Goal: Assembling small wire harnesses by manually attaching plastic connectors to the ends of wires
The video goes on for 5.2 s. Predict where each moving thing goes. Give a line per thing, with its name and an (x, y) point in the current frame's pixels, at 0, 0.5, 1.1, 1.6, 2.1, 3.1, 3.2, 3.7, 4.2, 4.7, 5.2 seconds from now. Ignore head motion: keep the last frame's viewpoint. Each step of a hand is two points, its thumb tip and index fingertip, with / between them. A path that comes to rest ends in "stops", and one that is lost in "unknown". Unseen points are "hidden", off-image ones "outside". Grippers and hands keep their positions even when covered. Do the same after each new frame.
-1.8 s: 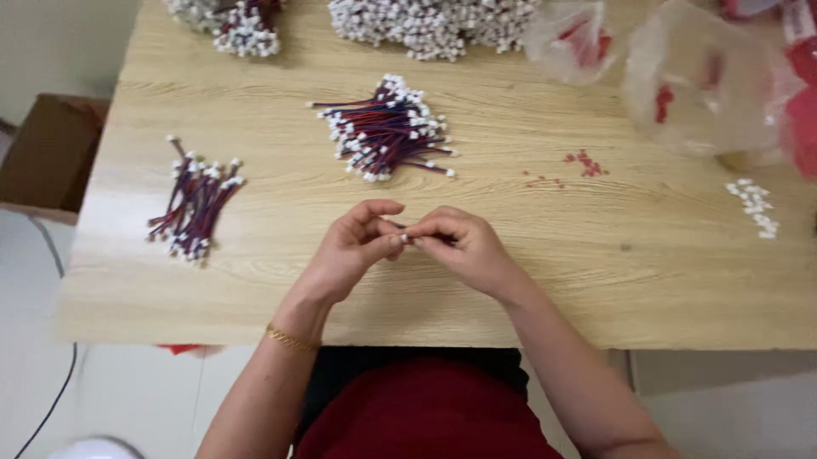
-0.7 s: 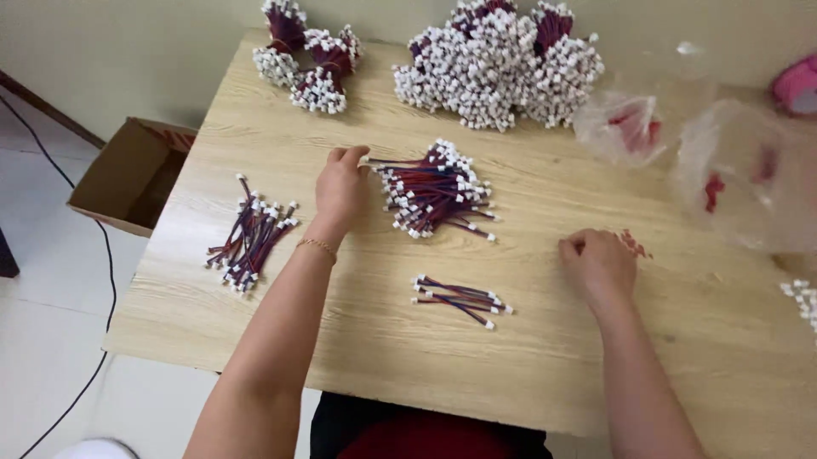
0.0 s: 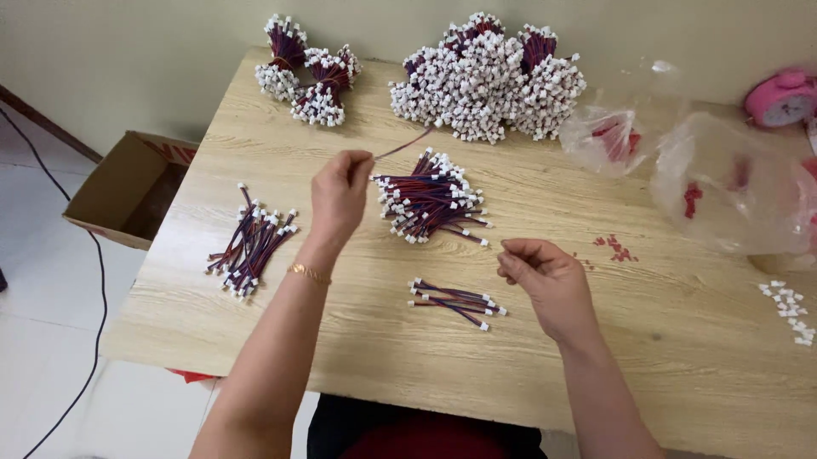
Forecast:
red and blue wire with white connectors: (403, 145) (482, 255) (476, 285) (478, 286) (461, 291) (454, 287) (454, 287) (454, 287) hidden hidden hidden
red and blue wire with white connectors: hidden hidden hidden hidden (413, 182) (397, 176) (396, 174) (426, 219) (474, 274) (475, 294) (475, 297)
left hand: (371, 164)/(371, 157) (439, 270)/(438, 260) (444, 274)/(440, 259) (449, 276)/(444, 255) (427, 284)/(428, 282) (369, 179)/(368, 172) (368, 176)/(367, 167) (409, 220)/(413, 216) (442, 273)/(436, 249) (452, 287)/(450, 265) (450, 291)/(452, 271)
right hand: (502, 261)/(506, 247) (449, 277)/(452, 269) (447, 288)/(455, 275) (459, 289)/(457, 277) (518, 269)/(515, 258) (551, 261)/(558, 257) (543, 257)/(550, 251) (488, 275)/(492, 253) (455, 285)/(453, 279) (453, 299)/(453, 286) (452, 307)/(453, 291)

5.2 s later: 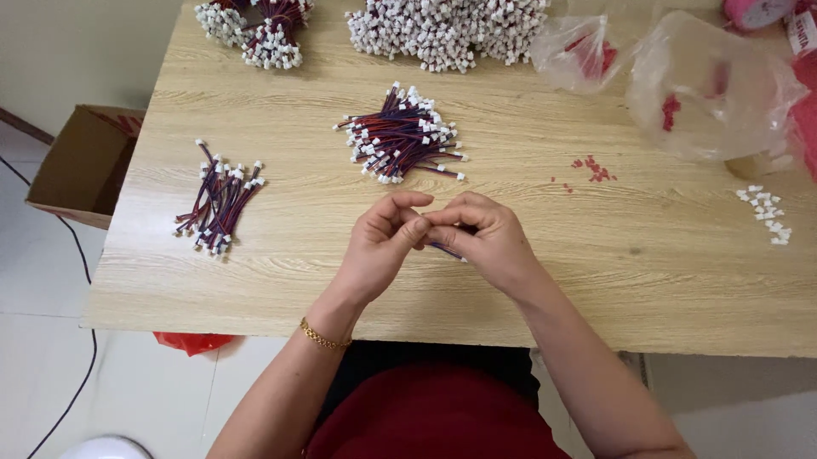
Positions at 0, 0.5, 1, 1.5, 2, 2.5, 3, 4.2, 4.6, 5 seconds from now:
red and blue wire with white connectors: (452, 226) (457, 231) (433, 223) (433, 223) (433, 223) hidden hidden hidden hidden hidden
red and blue wire with white connectors: hidden hidden hidden (371, 126) (385, 132) (447, 212) (447, 215) (427, 220) stops
left hand: (425, 220)/(425, 200) (428, 232)/(431, 213) (376, 197)/(376, 198) (338, 135)/(338, 130) (360, 148)/(359, 135) (411, 205)/(411, 197) (416, 208)/(411, 202) (360, 160)/(357, 154) (368, 140)/(364, 132) (361, 137)/(356, 135)
right hand: (427, 234)/(426, 218) (433, 236)/(428, 225) (555, 180)/(569, 178) (547, 174)/(553, 174) (471, 192)/(472, 174) (424, 211)/(422, 202) (428, 216)/(428, 200) (417, 224)/(406, 215) (556, 196)/(551, 184) (561, 190)/(567, 187)

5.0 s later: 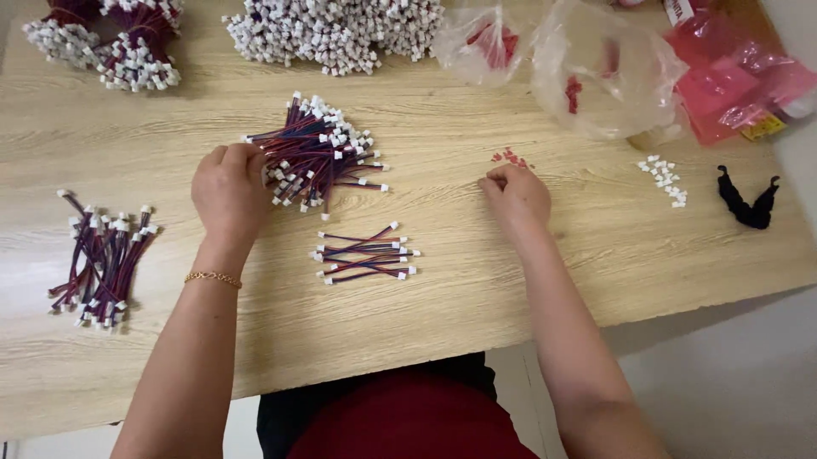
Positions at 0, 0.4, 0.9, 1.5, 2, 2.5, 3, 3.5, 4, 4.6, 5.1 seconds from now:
red and blue wire with white connectors: (287, 153) (270, 158) (345, 221) (376, 224) (369, 239) (370, 244) (367, 246) (351, 241) (357, 248) stops
red and blue wire with white connectors: (331, 185) (331, 185) (331, 185) (331, 185) (331, 185) (331, 185) (331, 185) (331, 185) (335, 182) (302, 175) (302, 185)
left hand: (262, 158)/(256, 158) (230, 162)/(238, 162) (303, 208)/(309, 212) (318, 224)/(314, 215) (329, 233)/(321, 215) (328, 238)/(318, 216) (330, 248)/(326, 230) (321, 247)/(318, 247) (346, 214)/(324, 209) (266, 173)/(271, 173) (283, 214)/(279, 206)
right hand: (483, 185)/(488, 180) (478, 178)/(483, 179) (367, 237)/(363, 227) (338, 240)/(332, 232) (332, 247)/(328, 240) (330, 254)/(332, 244) (337, 256)/(331, 246) (363, 230)/(354, 225) (458, 200)/(457, 188) (488, 181)/(492, 185) (430, 207)/(430, 190)

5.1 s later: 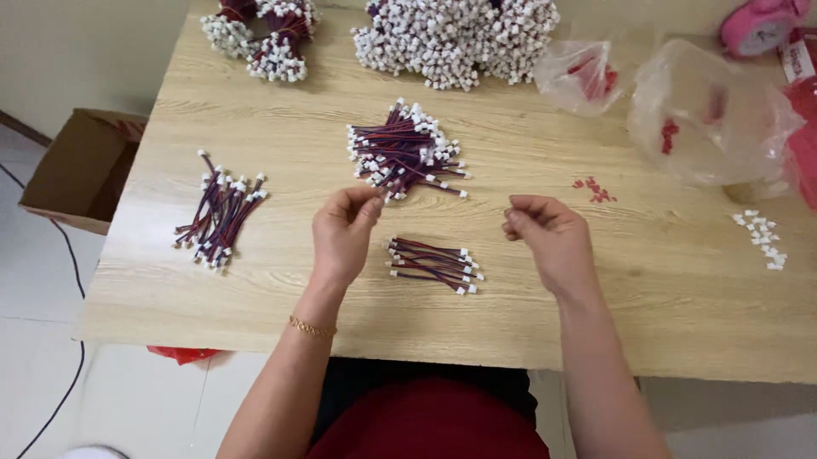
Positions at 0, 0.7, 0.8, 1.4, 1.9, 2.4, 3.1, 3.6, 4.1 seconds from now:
red and blue wire with white connectors: (402, 176) (452, 223) (451, 230) (449, 242) (454, 243) (447, 246) hidden hidden hidden
left hand: (380, 199)/(378, 191) (409, 229)/(404, 210) (410, 231)/(407, 211) (418, 236)/(416, 215) (422, 242)/(423, 221) (407, 238)/(407, 234) (361, 158)/(359, 147) (361, 162)/(359, 151) (367, 162)/(362, 154)
right hand: (511, 217)/(514, 202) (416, 232)/(412, 226) (414, 234)/(410, 226) (417, 240)/(419, 235) (431, 247)/(425, 234) (571, 195)/(578, 186) (559, 203)/(563, 203) (515, 210)/(514, 197) (466, 214)/(470, 199)

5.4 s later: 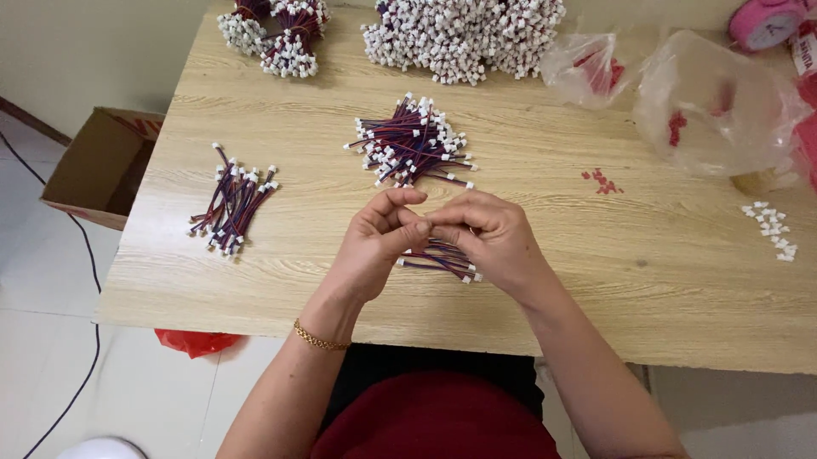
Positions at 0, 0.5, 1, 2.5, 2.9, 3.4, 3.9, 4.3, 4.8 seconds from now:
red and blue wire with white connectors: (460, 227) (461, 234) (443, 240) hidden hidden hidden hidden hidden hidden
red and blue wire with white connectors: hidden hidden hidden (423, 171) (436, 202) (441, 207) (441, 229) (441, 237) (441, 241)
left hand: (428, 225)/(420, 198) (430, 232)/(425, 204) (420, 244)/(416, 218) (401, 189)/(395, 184) (411, 217)/(404, 210) (402, 219)/(406, 209) (407, 230)/(404, 217) (411, 237)/(409, 221) (410, 242)/(404, 219)
right hand: (431, 226)/(428, 217) (428, 237)/(428, 233) (423, 249)/(417, 239) (567, 209)/(570, 206) (516, 219)/(517, 207) (422, 232)/(421, 220) (411, 230)/(411, 223) (411, 244)/(412, 231) (417, 248)/(412, 237)

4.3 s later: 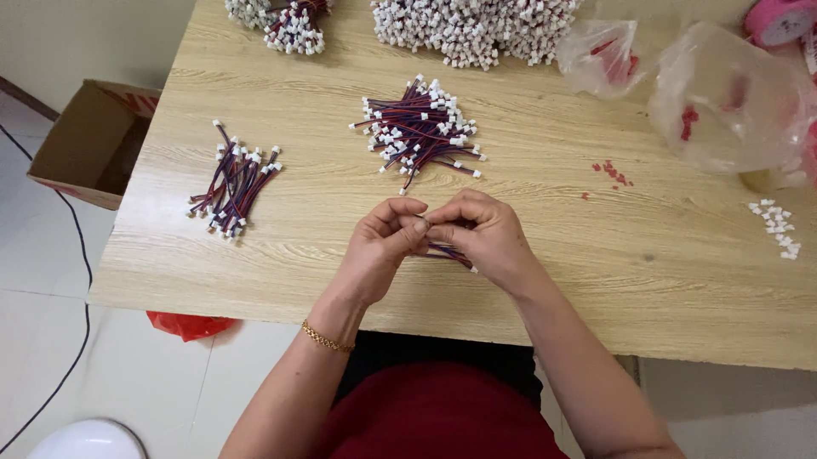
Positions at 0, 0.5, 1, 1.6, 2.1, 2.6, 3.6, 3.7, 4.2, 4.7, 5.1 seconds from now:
red and blue wire with white connectors: (382, 121) (382, 121) (382, 121) (393, 121) (415, 145) (446, 209) (461, 234) (461, 232) (458, 235) (454, 233) (450, 222)
left hand: (424, 224)/(422, 208) (423, 230)/(417, 206) (388, 181)/(391, 174) (363, 130)/(362, 123) (381, 152)/(382, 144) (422, 209)/(424, 200) (428, 230)/(422, 207) (429, 232)/(424, 208) (427, 230)/(422, 205) (431, 234)/(431, 211) (400, 213)/(396, 207)
right hand: (425, 232)/(427, 218) (431, 235)/(427, 224) (506, 209)/(499, 193) (586, 207)/(592, 202) (595, 196)/(596, 198) (460, 211)/(456, 205) (433, 234)/(432, 224) (435, 236)/(434, 219) (434, 237)/(433, 227) (434, 242)/(427, 232) (527, 171)/(531, 161)

